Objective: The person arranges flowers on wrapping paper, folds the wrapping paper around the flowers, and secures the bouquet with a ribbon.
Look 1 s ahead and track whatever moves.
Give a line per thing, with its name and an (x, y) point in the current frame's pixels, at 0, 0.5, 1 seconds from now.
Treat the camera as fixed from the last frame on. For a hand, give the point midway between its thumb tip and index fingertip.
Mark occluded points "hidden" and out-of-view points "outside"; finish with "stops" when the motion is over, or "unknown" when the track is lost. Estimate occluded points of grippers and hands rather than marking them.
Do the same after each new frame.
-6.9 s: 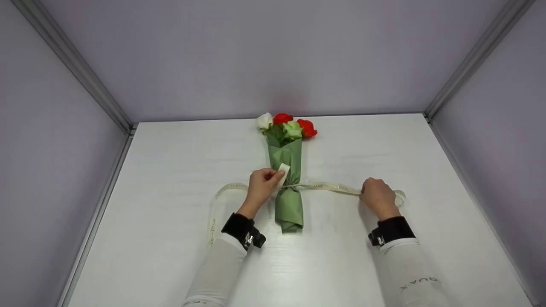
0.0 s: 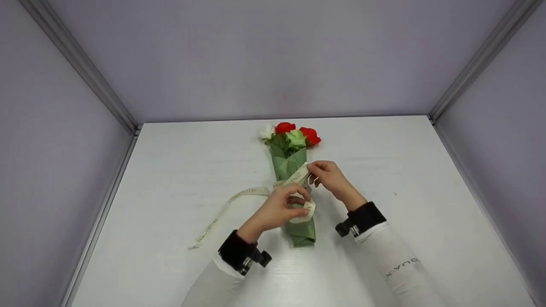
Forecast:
cream printed ribbon: (288, 183) (284, 189) (280, 193)
left hand: (309, 205) (307, 219) (266, 184)

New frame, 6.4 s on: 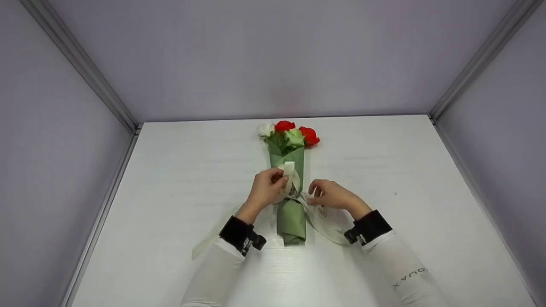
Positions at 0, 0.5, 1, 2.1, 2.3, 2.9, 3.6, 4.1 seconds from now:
cream printed ribbon: (294, 194) (290, 196) (289, 197) (288, 195) (288, 194) (283, 192) stops
left hand: (289, 175) (275, 176) (270, 178) (270, 179) (270, 181) (272, 185) stops
right hand: (309, 196) (338, 209) (336, 191) (319, 203) (312, 195) (295, 185) (293, 182) (287, 178)

